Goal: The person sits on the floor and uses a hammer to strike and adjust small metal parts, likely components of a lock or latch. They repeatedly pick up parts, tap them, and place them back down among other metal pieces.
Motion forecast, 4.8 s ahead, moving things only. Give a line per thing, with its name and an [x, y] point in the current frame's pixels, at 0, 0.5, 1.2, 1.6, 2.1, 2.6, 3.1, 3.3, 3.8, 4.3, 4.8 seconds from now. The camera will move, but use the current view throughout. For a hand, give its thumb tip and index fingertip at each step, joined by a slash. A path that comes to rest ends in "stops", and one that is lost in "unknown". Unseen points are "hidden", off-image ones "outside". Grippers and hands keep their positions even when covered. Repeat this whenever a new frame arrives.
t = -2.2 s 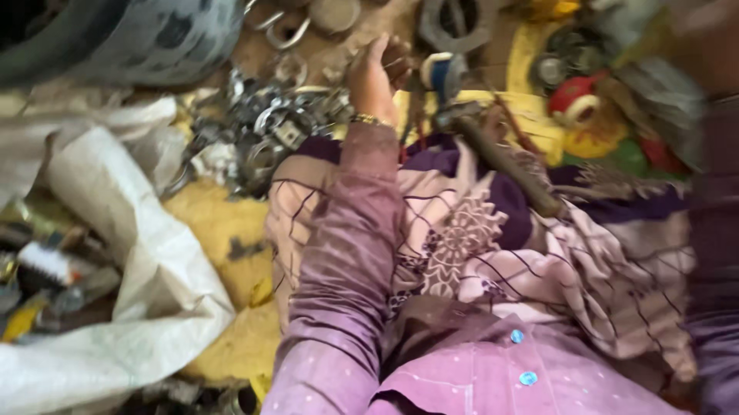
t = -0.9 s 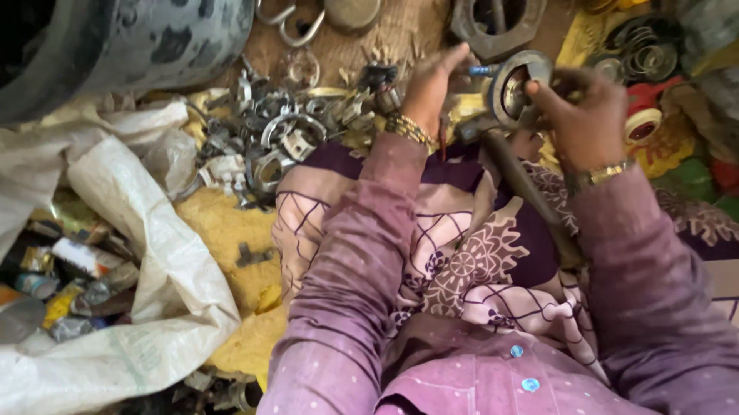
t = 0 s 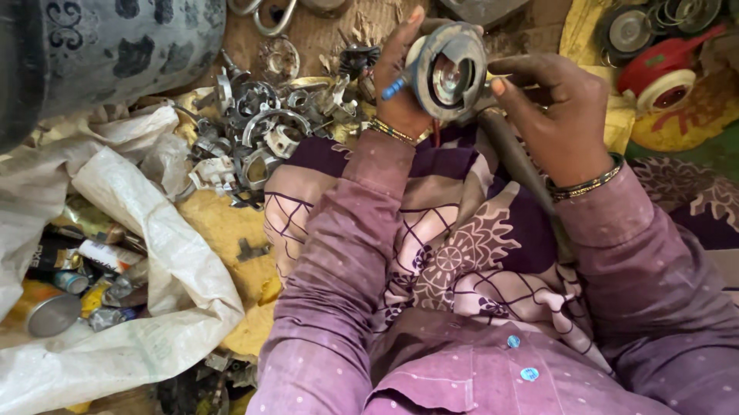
blue gas regulator with cream ring: [445, 73] [449, 79] [446, 71] [447, 72] [453, 77] [466, 100] [467, 95] [468, 99] [473, 98] [482, 96] [457, 69]
left hand: [410, 17]/[455, 26] [415, 23]/[462, 35] [415, 28]/[439, 33] [421, 30]/[441, 36] [429, 30]/[452, 41] [460, 41]/[480, 51] [455, 42]/[470, 47] [463, 56]/[476, 37] [472, 54]/[492, 51] [478, 50]/[496, 47] [428, 31]/[455, 22]
right hand: [502, 84]/[502, 69] [502, 83]/[505, 72] [490, 98]/[498, 89] [488, 99]/[498, 95] [491, 96]/[508, 66] [485, 105]/[504, 72] [484, 104]/[501, 69] [480, 101]/[499, 69] [493, 88]/[507, 70] [507, 78]/[511, 63] [472, 128]/[514, 27]

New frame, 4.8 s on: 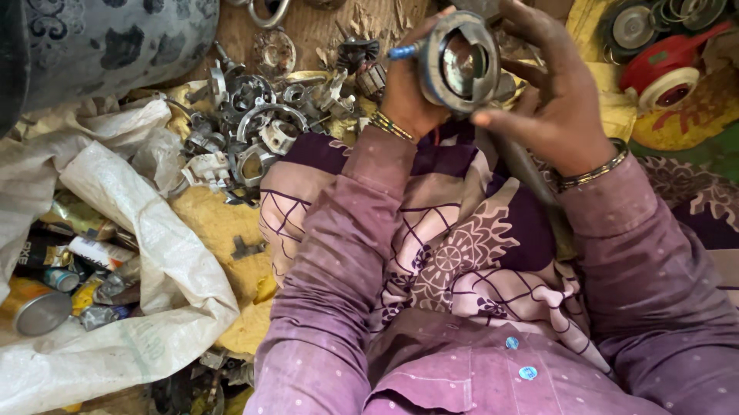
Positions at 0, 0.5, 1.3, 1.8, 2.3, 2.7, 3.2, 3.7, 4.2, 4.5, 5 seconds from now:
blue gas regulator with cream ring: [458, 62] [466, 88] [470, 87] [467, 70] [471, 72] [465, 64] [465, 63] [478, 72] [510, 46] [524, 46] [533, 49]
left hand: [428, 23]/[457, 14] [448, 31]/[472, 25] [450, 30]/[478, 22] [440, 25]/[466, 18] [447, 29]/[470, 18] [436, 24]/[462, 15] [433, 24]/[460, 14] [446, 25]/[483, 19] [488, 27]/[494, 49] [477, 38]/[499, 49] [497, 54]/[513, 16]
right hand: [473, 122]/[519, 18] [455, 153]/[484, 27] [457, 153]/[489, 28] [498, 89]/[514, 41] [506, 67]/[519, 64] [543, 47]/[572, 33] [577, 38]/[578, 19] [468, 136]/[526, 10] [552, 37]/[534, 18] [591, 25]/[524, 16] [590, 20]/[527, 37]

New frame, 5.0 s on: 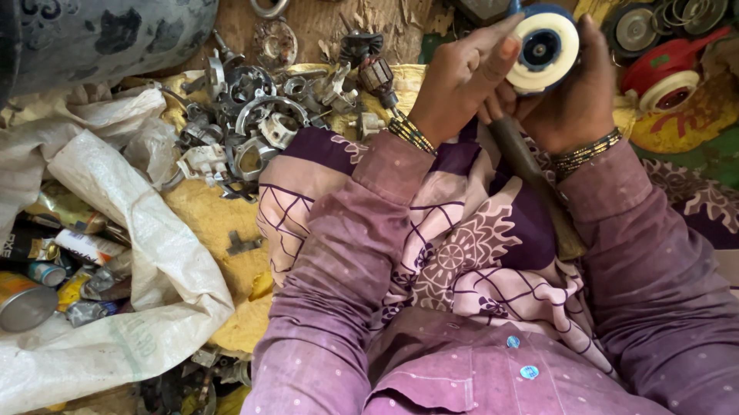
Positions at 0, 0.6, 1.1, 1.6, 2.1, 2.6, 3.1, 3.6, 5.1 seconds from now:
blue gas regulator with cream ring: [540, 48] [508, 56] [512, 58] [511, 65] [502, 82] [504, 63] [472, 35] [479, 32] [491, 14]
left hand: [508, 51]/[522, 15] [480, 4]/[492, 58] [492, 7]/[492, 48] [509, 39]/[479, 60] [515, 52]/[472, 65] [498, 40]/[477, 37] [429, 10]/[472, 33] [430, 9]/[473, 31] [461, 15]/outside
right hand: [597, 22]/[534, 37] [558, 36]/[486, 65] [567, 31]/[497, 59] [575, 31]/[502, 75] [558, 37]/[503, 86] [567, 40]/[514, 69] [590, 26]/[529, 52] [590, 22]/[531, 55] [565, 19]/[555, 44]

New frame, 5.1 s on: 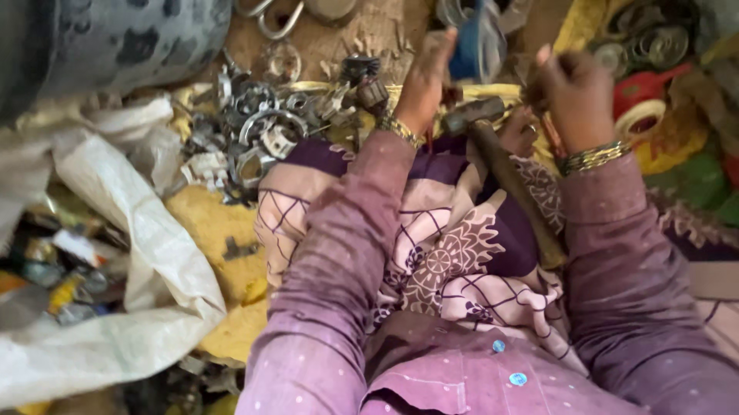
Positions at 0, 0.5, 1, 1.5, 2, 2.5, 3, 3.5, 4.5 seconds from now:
blue gas regulator with cream ring: [477, 46] [458, 10] [459, 17] [457, 22] [446, 28] [447, 29] [455, 25] [455, 32] outside
wooden-handled hammer: [506, 171] [498, 139] [515, 141] [527, 85] [496, 58] [457, 74] [472, 60] [471, 68] [573, 30]
left hand: [449, 46]/[460, 29] [457, 12]/[444, 16] [482, 45]/[443, 13] [479, 57]/[438, 23] [468, 58]/[444, 36] [458, 52]/[455, 36] [459, 54]/[442, 42] [457, 68]/[438, 59] [473, 57]/outside
right hand: [541, 54]/[533, 75] [481, 148]/[517, 118] [496, 118]/[473, 123] [526, 127]/[543, 80] [485, 104]/[510, 58] [453, 119]/[470, 98] [459, 106]/[479, 87] [456, 110]/[473, 98] [526, 87]/[524, 94]

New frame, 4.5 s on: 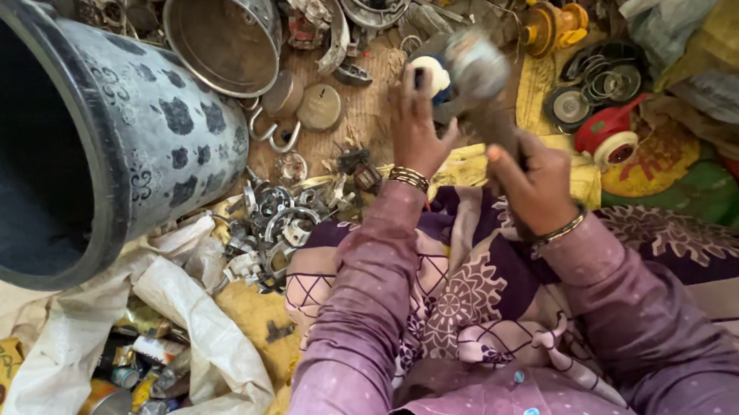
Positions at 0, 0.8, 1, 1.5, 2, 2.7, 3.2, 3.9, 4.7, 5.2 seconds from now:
blue gas regulator with cream ring: [432, 78] [437, 78] [436, 78] [413, 92] stops
wooden-handled hammer: [494, 115] [498, 106] [481, 94] [506, 91] [566, 45] [736, 10] [523, 37] [578, 17] outside [492, 50]
left hand: [451, 121]/[420, 73] [428, 104]/[418, 94] [448, 99]/[435, 89] [399, 110]/[393, 102] [375, 103]/[381, 101] [348, 100]/[355, 81] [335, 98]/[336, 74] [329, 105]/[350, 80] [333, 105]/[361, 86] [328, 114]/[361, 96]
right hand: [490, 148]/[493, 151] [490, 129]/[494, 138] [479, 122]/[487, 136] [506, 112]/[515, 135] [536, 50]/[558, 56] outside [507, 70]/[535, 102] [512, 20]/[558, 19] outside [492, 68]/[519, 100]

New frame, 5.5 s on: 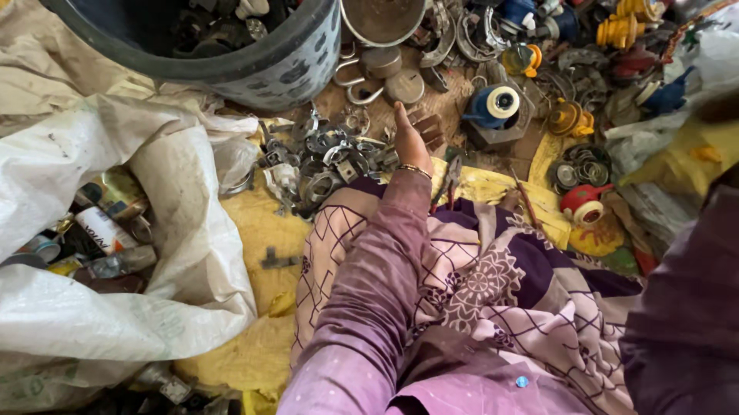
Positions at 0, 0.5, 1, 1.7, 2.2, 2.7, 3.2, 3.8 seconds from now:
wooden-handled hammer: [718, 110] [536, 119] [577, 117] [653, 113] [530, 127] [649, 178] [522, 130] [664, 158]
left hand: [395, 102]/[424, 106] [396, 102]/[428, 109] [401, 101]/[432, 107] [403, 104]/[434, 114] [405, 103]/[434, 114] [409, 106]/[439, 116] [402, 108]/[431, 116] [403, 111]/[432, 122]
right hand: [737, 67]/[712, 80] [530, 128]/[531, 153] unknown

